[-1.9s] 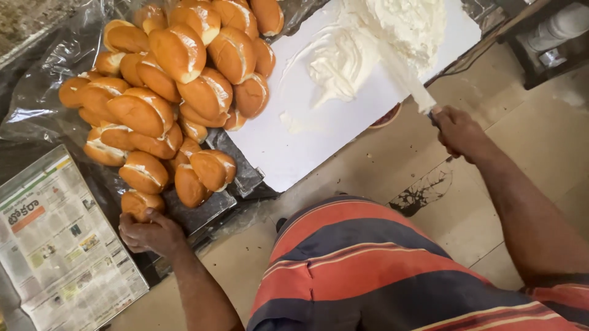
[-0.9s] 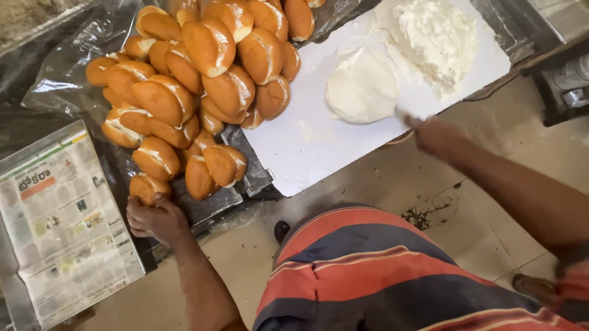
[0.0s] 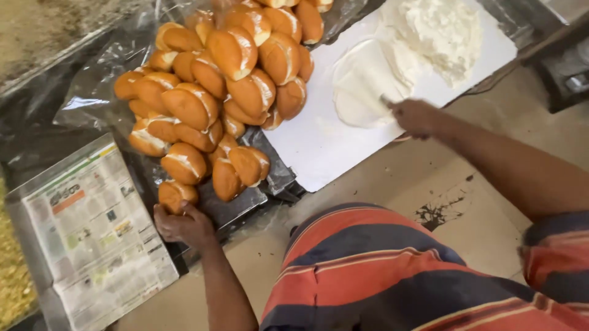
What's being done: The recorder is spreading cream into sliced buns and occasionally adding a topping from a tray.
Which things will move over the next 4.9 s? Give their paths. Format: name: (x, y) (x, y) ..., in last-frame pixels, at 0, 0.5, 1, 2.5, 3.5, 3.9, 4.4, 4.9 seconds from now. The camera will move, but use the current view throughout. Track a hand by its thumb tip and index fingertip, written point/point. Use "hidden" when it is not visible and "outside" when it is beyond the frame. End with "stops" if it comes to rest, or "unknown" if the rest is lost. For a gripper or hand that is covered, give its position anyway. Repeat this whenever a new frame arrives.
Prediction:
long icing spatula with blue handle: (375, 92) (379, 107) (386, 79) (370, 93) (409, 82) (366, 151) (386, 94) (372, 161)
left hand: (186, 201)/(158, 207) (184, 201)/(158, 207) (187, 201)/(161, 206) (194, 202)/(164, 206) (191, 202)/(164, 206) (214, 211)/(202, 206) unknown
right hand: (402, 117)/(395, 110) (402, 121)/(399, 120) (399, 101)/(410, 117) (390, 126)/(379, 116) (432, 111)/(443, 105) (391, 170)/(399, 176) (397, 119)/(401, 117) (398, 175)/(399, 185)

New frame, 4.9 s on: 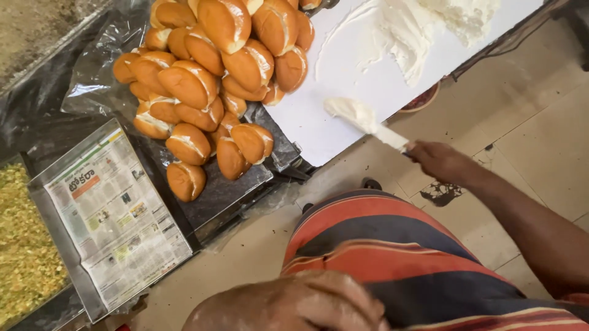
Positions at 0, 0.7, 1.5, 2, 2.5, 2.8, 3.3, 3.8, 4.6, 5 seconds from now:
long icing spatula with blue handle: (382, 132) (428, 59) (424, 55) (425, 78) (425, 97) (432, 111) (375, 80) (409, 133) (448, 110) (410, 115)
cream-filled bun: (252, 143) (252, 143) (252, 143) (252, 143) (252, 143) (252, 143) (252, 143) (219, 141) (224, 146) (229, 133)
right hand: (409, 145)/(410, 156) (439, 97)/(440, 81) (426, 100)/(428, 89) (441, 100)/(438, 109) (428, 121)/(423, 110) (441, 159)/(444, 140) (402, 116)/(398, 124) (428, 167)/(425, 168) (461, 166)/(465, 151) (441, 148)/(440, 136)

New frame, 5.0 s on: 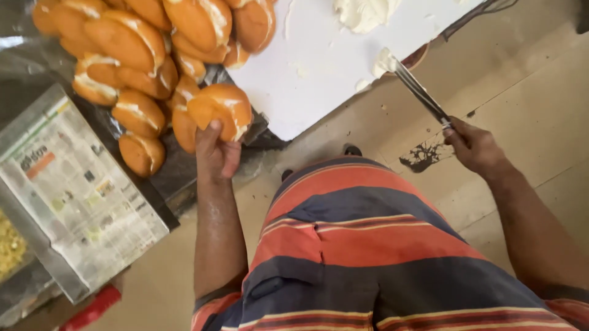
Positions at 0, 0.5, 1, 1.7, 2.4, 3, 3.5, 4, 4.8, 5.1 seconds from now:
long icing spatula with blue handle: (420, 93) (432, 84) (421, 80) (216, 143) (187, 144) (234, 145) (424, 44) (390, 111) (378, 64) (360, 95)
cream-filled bun: (221, 112) (255, 116) (255, 104) stops
cream-filled bun: (185, 129) (185, 129) (196, 135) (148, 222) (95, 240) (151, 159) (243, 82) (267, 63) (297, 51) (284, 22)
left hand: (210, 120)/(215, 99) (255, 117)/(235, 105) (205, 131)/(174, 130) (123, 234)/(135, 199) (56, 249)/(83, 209) (116, 155)/(142, 135) (203, 65)/(235, 53) (233, 46)/(262, 37) (265, 26)/(287, 20) (248, 10)/(277, 5)
right hand: (450, 130)/(450, 117) (454, 117)/(438, 127) (435, 98)/(420, 106) (262, 167)/(252, 158) (231, 155)/(207, 154) (288, 137)/(270, 138) (459, 80)/(446, 60) (412, 129)/(404, 114) (416, 101)/(408, 81) (416, 122)/(389, 102)

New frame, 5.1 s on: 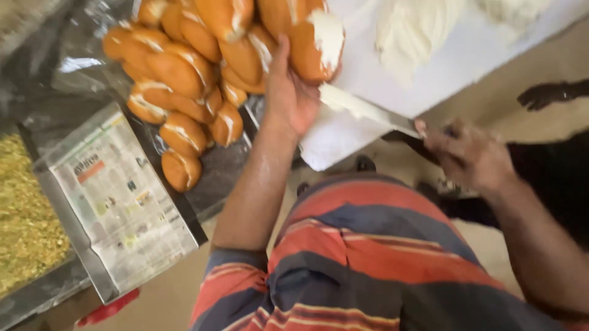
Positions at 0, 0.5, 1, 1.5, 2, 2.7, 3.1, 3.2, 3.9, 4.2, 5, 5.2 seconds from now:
long icing spatula with blue handle: (387, 117) (374, 75) (372, 67) (368, 83) (321, 107) (324, 89) (361, 75) (356, 80) (363, 71) (323, 82) (286, 84) (271, 121)
cream-filled bun: (317, 48) (312, 40) (316, 64) (316, 73) (305, 72) (293, 93) (301, 88) (298, 86) (261, 77) (272, 90) (288, 96) (277, 88)
left hand: (283, 37)/(310, 32) (283, 52)/(302, 35) (333, 95)/(324, 71) (342, 103)/(292, 50) (332, 98)/(294, 60) (272, 80)/(303, 74) (269, 78)/(297, 70) (267, 79)/(289, 68) (245, 105)/(261, 75) (295, 116)/(271, 86) (320, 116)/(261, 74) (312, 107)/(239, 71)
right hand: (444, 145)/(416, 125) (413, 136)/(402, 109) (404, 142)/(397, 105) (392, 128)/(382, 92) (385, 163)/(364, 122) (368, 133)/(361, 101) (410, 109)/(395, 81) (403, 122)/(385, 94) (383, 123)/(376, 87) (365, 145)/(352, 110) (340, 152)/(323, 105) (343, 172)/(313, 123)

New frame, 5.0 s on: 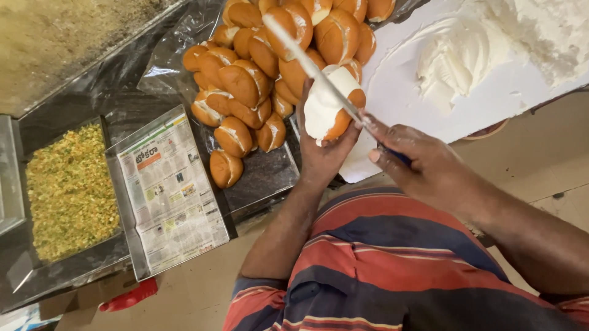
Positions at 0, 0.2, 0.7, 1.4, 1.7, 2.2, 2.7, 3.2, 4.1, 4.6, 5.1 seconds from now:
long icing spatula with blue handle: (333, 92) (314, 123) (356, 76) (350, 92) (326, 105) (328, 103) (241, 129) (277, 167) (362, 88) hidden hidden
cream-filled bun: (332, 104) (324, 96) (316, 116) (311, 111) (288, 106) (248, 119) (251, 140) (214, 144) (150, 163) (137, 155) (123, 161)
left hand: (359, 125)/(311, 82) (353, 115)/(293, 78) (289, 105)/(317, 96) (281, 102)/(305, 97) (261, 111)/(284, 97) (255, 141)/(248, 117) (279, 151)/(227, 126) (224, 155)/(207, 144) (158, 161)/(148, 174) (146, 154)/(139, 173) (164, 150)/(154, 152)
right hand: (375, 158)/(364, 114) (375, 177)/(353, 130) (376, 121)/(362, 88) (396, 124)/(378, 99) (366, 145)/(351, 125) (348, 137)/(340, 110) (297, 177)/(281, 144) (319, 198)/(294, 181) (381, 122)/(380, 124) unknown

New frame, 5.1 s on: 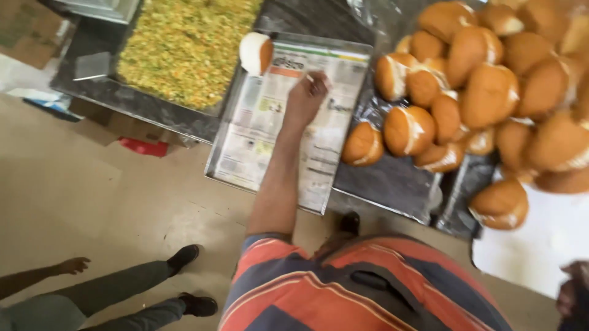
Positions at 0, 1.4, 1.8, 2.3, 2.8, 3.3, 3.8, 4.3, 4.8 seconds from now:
cream-filled bun: (363, 144) (586, 253) outside outside outside outside outside outside outside
left hand: (320, 83)/(308, 76) (573, 213)/outside outside outside outside outside outside outside outside
right hand: (573, 268)/(561, 277) outside outside outside outside outside outside outside outside

